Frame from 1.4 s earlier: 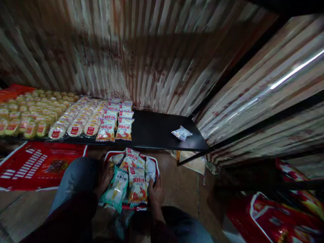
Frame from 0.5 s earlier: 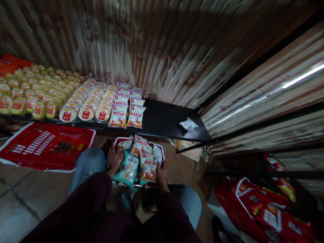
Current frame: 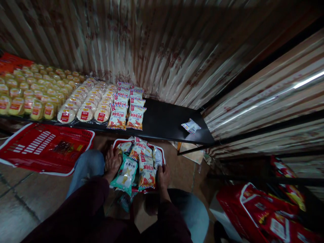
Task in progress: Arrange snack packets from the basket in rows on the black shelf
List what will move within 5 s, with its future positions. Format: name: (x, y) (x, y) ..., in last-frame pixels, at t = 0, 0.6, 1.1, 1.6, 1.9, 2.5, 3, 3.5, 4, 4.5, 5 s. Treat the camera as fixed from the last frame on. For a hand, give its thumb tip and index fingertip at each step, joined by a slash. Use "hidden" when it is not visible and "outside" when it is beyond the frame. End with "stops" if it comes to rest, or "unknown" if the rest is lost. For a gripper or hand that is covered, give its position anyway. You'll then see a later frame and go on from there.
left hand: (118, 156)/(118, 149) (121, 154)/(121, 148) (120, 156)/(120, 150) (120, 156)/(120, 150) (120, 156)/(120, 150) (123, 153)/(124, 149) (124, 155)/(124, 150) (125, 152)/(127, 149) (143, 150)/(139, 148) (138, 150)/(137, 147) (138, 146)/(139, 147)
right hand: (161, 167)/(161, 164) (165, 163)/(162, 165) (164, 164)/(161, 165) (165, 161)/(162, 164) (164, 162)/(161, 164) (168, 160)/(164, 163) (168, 161)/(164, 164) (170, 161)/(170, 157) (159, 158)/(156, 155) (160, 156)/(157, 155) (155, 165)/(154, 156)

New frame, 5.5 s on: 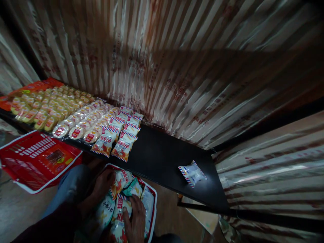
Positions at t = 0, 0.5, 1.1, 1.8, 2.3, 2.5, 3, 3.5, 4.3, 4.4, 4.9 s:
white and orange snack packet with striped ends: (121, 181) (115, 188) (118, 184) (127, 194) (131, 193) (134, 188) (134, 179) (142, 178) (145, 177) (145, 176) (143, 173)
left hand: (113, 174)/(114, 176) (111, 179)/(115, 182) (105, 177)/(105, 180) (114, 191)/(115, 189) (129, 180)/(132, 177) (134, 181)/(134, 175) (133, 171)/(133, 167) (134, 184)/(134, 173) (130, 187)/(136, 182) (132, 189)/(138, 184) (138, 185)/(140, 172)
right hand: (125, 210)/(129, 198) (125, 209)/(127, 199) (125, 206)/(127, 198) (145, 191)/(138, 185) (139, 186)/(142, 182) (143, 186)/(146, 178) (133, 194)/(137, 182) (141, 191)/(144, 183) (144, 187)/(147, 180) (143, 188)/(148, 179) (138, 192)/(147, 179)

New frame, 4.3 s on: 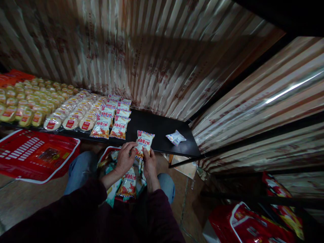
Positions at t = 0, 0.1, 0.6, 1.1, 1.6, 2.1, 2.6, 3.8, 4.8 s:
white and orange snack packet with striped ends: (144, 144) (143, 144) (142, 142) (138, 143) (139, 153) (136, 153) (135, 150) (136, 141) (144, 135)
left hand: (135, 150)/(139, 146) (137, 151)/(141, 147) (141, 147)/(140, 140) (141, 149)/(138, 142) (141, 158)/(141, 149) (135, 156)/(138, 153) (132, 154)/(135, 150) (132, 144)/(133, 139) (140, 145)/(142, 139)
right hand: (145, 149)/(146, 146) (144, 150)/(147, 145) (142, 151)/(146, 144) (146, 151)/(147, 145) (148, 139)/(146, 139) (144, 137)/(142, 139) (145, 138)/(144, 141) (137, 149)/(141, 142) (147, 143)/(148, 139)

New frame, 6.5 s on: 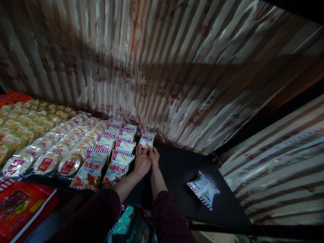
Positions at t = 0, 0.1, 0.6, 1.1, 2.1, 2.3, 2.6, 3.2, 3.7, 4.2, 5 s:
left hand: (146, 156)/(147, 147) (146, 155)/(147, 145) (146, 151)/(145, 144) (146, 148)/(146, 144) (147, 162)/(150, 153) (141, 174)/(148, 162) (131, 177)/(135, 163) (124, 174)/(131, 162) (123, 173)/(130, 159) (124, 187)/(132, 174) outside
right hand: (151, 146)/(149, 145) (150, 145)/(148, 144) (148, 141)/(147, 140) (146, 142)/(149, 138) (149, 150)/(148, 147) (142, 151)/(139, 149) (137, 149)/(133, 146) (133, 149)/(130, 147) (132, 150)/(131, 147) (141, 158)/(138, 154) outside

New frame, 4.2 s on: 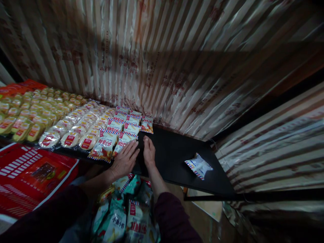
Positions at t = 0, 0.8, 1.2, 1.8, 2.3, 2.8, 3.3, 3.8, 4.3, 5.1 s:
white and orange snack packet with striped ends: (138, 224) (138, 224) (131, 220) (137, 204) (141, 195) (145, 188) (144, 186) (143, 184) (152, 181) (140, 181)
left hand: (134, 160)/(140, 151) (130, 216)/(132, 199) (129, 209)/(132, 201) (136, 196)/(135, 188) (139, 186)/(135, 181) (152, 205)/(147, 196) (148, 197)/(146, 191) (147, 192)/(144, 186) (148, 200)/(150, 188) (144, 190)/(143, 182)
right hand: (147, 139)/(144, 137) (154, 210)/(151, 202) (147, 220)/(146, 209) (152, 213)/(145, 207) (148, 216)/(146, 205) (155, 211)/(152, 200) (154, 213)/(151, 204) (151, 213)/(151, 199) (159, 206)/(161, 192) (155, 216)/(152, 199)

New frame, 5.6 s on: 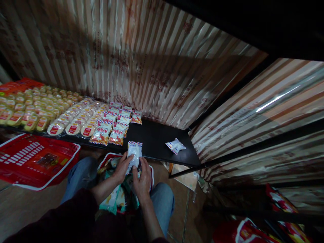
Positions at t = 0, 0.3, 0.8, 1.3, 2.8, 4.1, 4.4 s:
white and orange snack packet with striped ends: (134, 157) (136, 159) (143, 151) (141, 142) (140, 126) (138, 123) (138, 122)
left hand: (134, 156)/(134, 152) (132, 155)/(134, 150) (134, 154)/(133, 150) (136, 144)/(135, 142) (135, 135)/(136, 127) stops
right hand: (136, 167)/(140, 158) (133, 166)/(140, 157) (144, 159)/(146, 153) (145, 146)/(145, 143) (141, 129)/(143, 127) (139, 128)/(141, 125) (141, 124)/(144, 123)

